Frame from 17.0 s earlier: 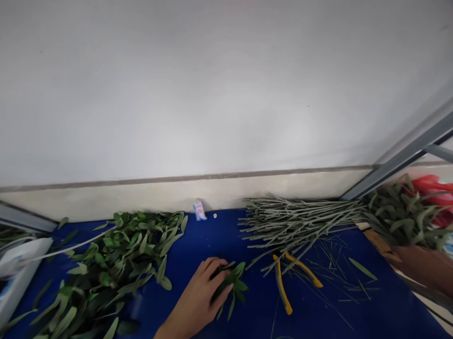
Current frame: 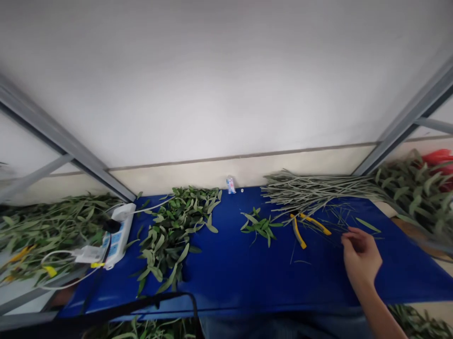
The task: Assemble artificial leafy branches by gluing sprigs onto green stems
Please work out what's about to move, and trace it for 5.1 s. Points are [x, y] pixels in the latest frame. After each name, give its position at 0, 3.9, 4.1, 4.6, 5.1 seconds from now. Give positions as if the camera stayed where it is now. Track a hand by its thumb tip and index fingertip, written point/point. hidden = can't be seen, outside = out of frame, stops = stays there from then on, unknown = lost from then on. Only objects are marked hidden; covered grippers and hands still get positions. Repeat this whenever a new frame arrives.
artificial olive branch with long green leaves: hidden hidden [181, 160] [253, 175] [248, 173]
right hand: [342, 235]/[349, 230] [309, 206]/[313, 203] [281, 189]/[276, 185] [271, 172]/[273, 166] [268, 173]/[274, 163]

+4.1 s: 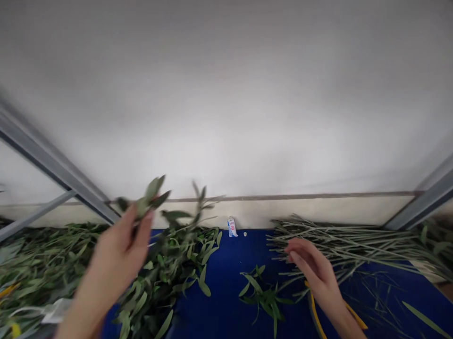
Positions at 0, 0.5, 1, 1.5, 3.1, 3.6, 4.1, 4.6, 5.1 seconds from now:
artificial olive branch with long green leaves: [173, 217] [258, 231] [252, 227] [234, 214] [223, 217] [222, 217] [243, 238] [244, 229] [242, 238]
left hand: [177, 208]/[175, 197] [235, 215]/[224, 194] [239, 231]/[240, 228] [237, 221]/[235, 203] [220, 205]/[229, 211] [226, 219]/[222, 207] unknown
right hand: [293, 254]/[288, 244] [281, 231]/[284, 217] [276, 231]/[285, 217] [249, 219]/[253, 236] unknown

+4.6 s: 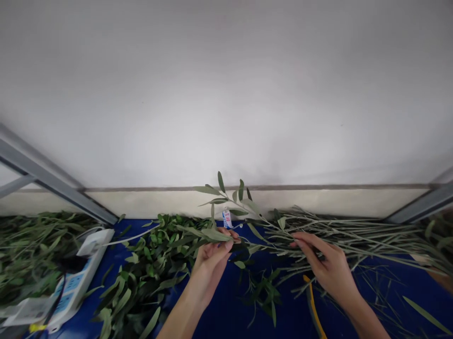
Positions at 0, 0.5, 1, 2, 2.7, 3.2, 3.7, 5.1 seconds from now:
artificial olive branch with long green leaves: [241, 224] [239, 234] [243, 237] [244, 234] [239, 218] [226, 224] [227, 227] [263, 226]
left hand: [233, 242]/[229, 238] [228, 248]/[225, 256] [227, 251]/[225, 246] [230, 254]/[225, 247] [227, 261]/[233, 236] [252, 245]/[249, 249] [254, 249]/[247, 260] [261, 267]/[265, 274]
right hand: [300, 245]/[292, 238] [299, 248]/[292, 242] [303, 250]/[299, 244] [304, 249]/[295, 241] [290, 244]/[284, 242] [272, 259]/[269, 261] [276, 265]/[271, 266] [278, 216]/[277, 218]

